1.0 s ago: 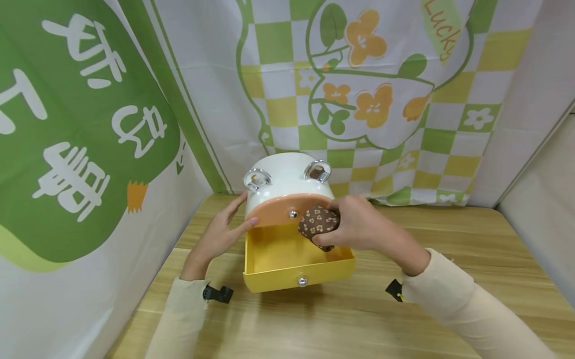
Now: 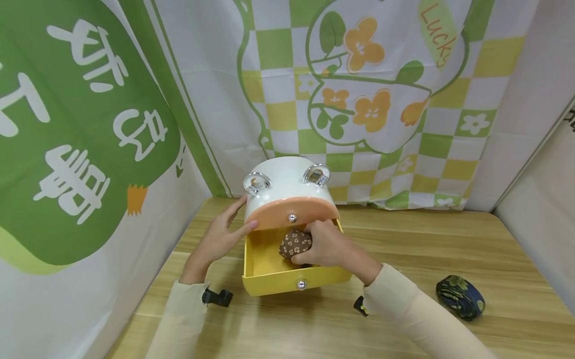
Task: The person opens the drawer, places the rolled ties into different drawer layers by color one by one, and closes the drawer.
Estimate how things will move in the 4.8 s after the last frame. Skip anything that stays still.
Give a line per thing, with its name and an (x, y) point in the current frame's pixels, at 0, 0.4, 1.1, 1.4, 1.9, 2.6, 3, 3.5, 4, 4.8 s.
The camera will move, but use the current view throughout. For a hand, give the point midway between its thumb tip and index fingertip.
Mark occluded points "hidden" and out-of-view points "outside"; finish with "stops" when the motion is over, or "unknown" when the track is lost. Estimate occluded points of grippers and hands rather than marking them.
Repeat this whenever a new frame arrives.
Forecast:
right hand: (290, 250) (287, 251) (294, 253) (297, 245) (307, 257) (296, 296) (295, 297) (294, 290) (295, 290) (295, 283)

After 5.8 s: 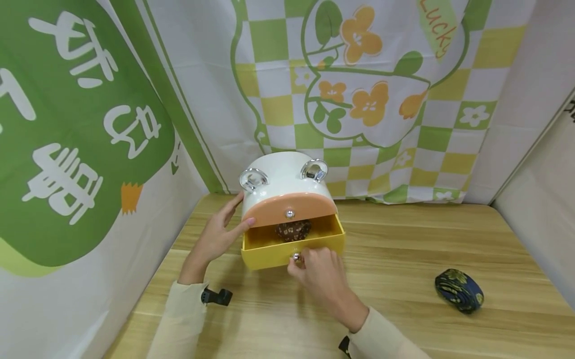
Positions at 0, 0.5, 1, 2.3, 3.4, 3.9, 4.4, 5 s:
yellow drawer: (293, 248) (293, 242) (291, 238) (290, 232) stops
right hand: (292, 263) (291, 256) (290, 249) (287, 241) (289, 258) (286, 259) (287, 258) (289, 263)

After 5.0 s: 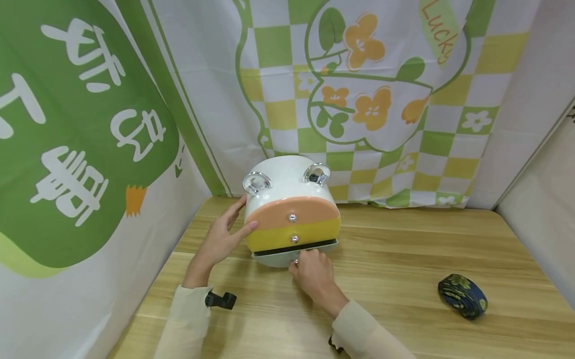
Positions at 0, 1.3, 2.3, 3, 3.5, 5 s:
gray-green drawer: (290, 256) (297, 269) (299, 277) stops
right hand: (291, 266) (298, 291) (298, 307) (328, 307) (376, 303) (451, 292)

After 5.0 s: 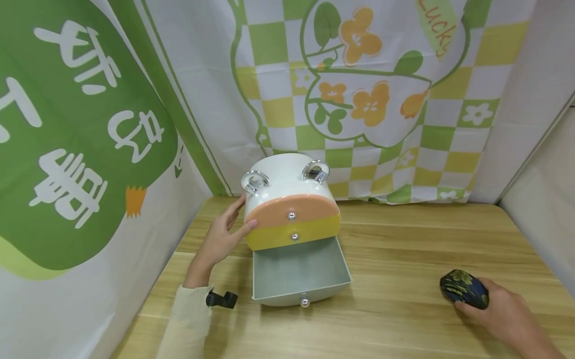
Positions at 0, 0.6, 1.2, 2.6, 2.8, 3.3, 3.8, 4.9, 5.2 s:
navy and green patterned rolled tie: (464, 289) (464, 287) (452, 280) (381, 240) (369, 242) (338, 248) (313, 258) (300, 268) (298, 270)
right hand: (453, 288) (456, 288) (441, 276) (370, 240) (359, 243) (335, 249) (309, 256) (293, 268) (293, 270)

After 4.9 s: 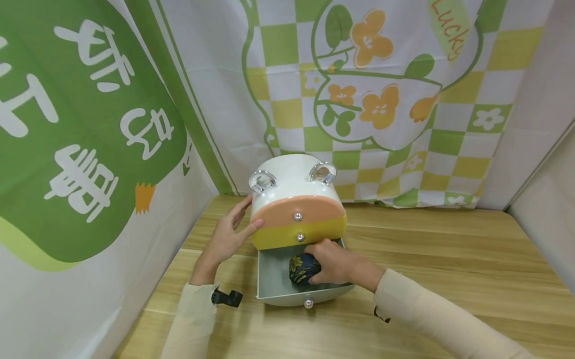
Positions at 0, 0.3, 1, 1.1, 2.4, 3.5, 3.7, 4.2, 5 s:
right hand: (298, 268) (298, 271) (301, 269) (303, 266) (311, 312) (304, 309) (304, 309) (304, 305) (302, 292)

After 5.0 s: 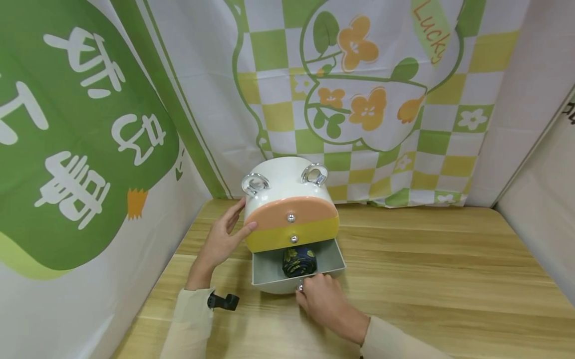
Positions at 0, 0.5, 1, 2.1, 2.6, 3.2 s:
gray-green drawer: (295, 278) (293, 271) (292, 264) (288, 255) stops
right hand: (297, 293) (294, 284) (293, 276) (290, 264) stops

